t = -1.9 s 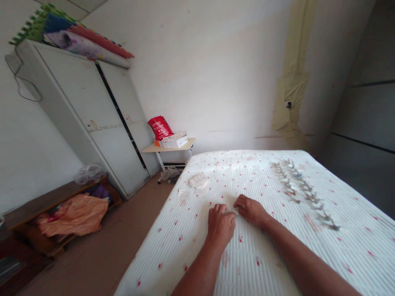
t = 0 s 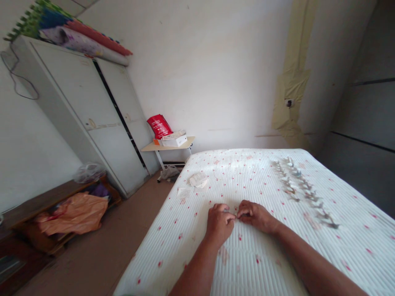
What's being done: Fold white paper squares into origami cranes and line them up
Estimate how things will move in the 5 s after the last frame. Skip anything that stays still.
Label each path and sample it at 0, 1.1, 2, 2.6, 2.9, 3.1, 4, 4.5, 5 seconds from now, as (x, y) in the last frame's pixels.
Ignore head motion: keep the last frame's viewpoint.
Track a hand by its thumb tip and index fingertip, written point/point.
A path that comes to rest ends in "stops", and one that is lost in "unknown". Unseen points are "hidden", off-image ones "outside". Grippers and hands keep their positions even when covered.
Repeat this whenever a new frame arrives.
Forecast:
left hand: (232, 221)/(237, 218) (231, 220)/(236, 218) (231, 221)/(237, 220) (232, 222)/(238, 221) (229, 226)/(232, 226) (229, 228)/(230, 228) (229, 227)/(229, 229) (228, 227)/(230, 228) (228, 227)/(232, 227)
right hand: (241, 218)/(237, 222) (243, 215)/(242, 216) (243, 217)/(238, 217) (243, 215)/(239, 217) (242, 216)/(238, 217) (241, 216)/(238, 217) (241, 216)/(238, 218) (240, 216)/(239, 216) (247, 216)/(235, 213)

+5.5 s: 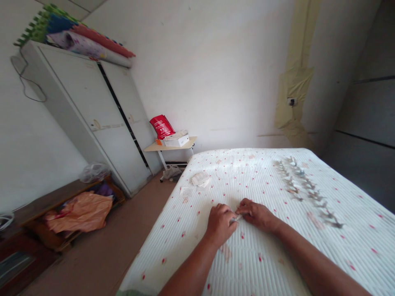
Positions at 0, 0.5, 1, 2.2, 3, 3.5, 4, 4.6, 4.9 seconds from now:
left hand: (235, 222)/(236, 219) (232, 213)/(234, 217) (228, 211)/(231, 215) (233, 218)/(236, 219) (230, 216)/(233, 219) (229, 216)/(232, 218) (227, 218)/(232, 218) (229, 216)/(231, 218) (230, 215)/(231, 218)
right hand: (246, 216)/(235, 217) (243, 214)/(238, 214) (240, 213)/(243, 220) (244, 214)/(238, 217) (242, 217)/(238, 219) (241, 212)/(241, 214) (241, 212)/(241, 216) (242, 211)/(241, 213) (242, 212)/(241, 212)

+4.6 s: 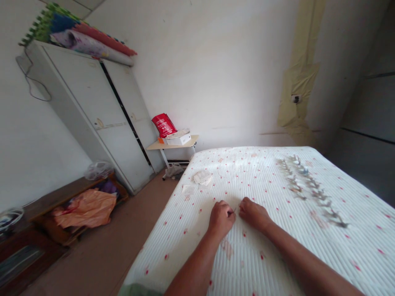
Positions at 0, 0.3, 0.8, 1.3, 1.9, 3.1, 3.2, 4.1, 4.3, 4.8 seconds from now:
left hand: (231, 214)/(233, 216) (232, 213)/(233, 216) (230, 214)/(233, 215) (230, 213)/(233, 215) (231, 214)/(234, 215) (242, 220)/(238, 217) (240, 218)/(238, 217) (231, 215)/(236, 216) (231, 217)/(236, 219) (232, 220)/(236, 220)
right hand: (244, 209)/(243, 211) (244, 210)/(244, 210) (245, 212)/(244, 213) (243, 213)/(244, 212) (248, 210)/(237, 206) (248, 209)/(243, 212) (248, 210)/(243, 214) (243, 214)/(238, 216) stops

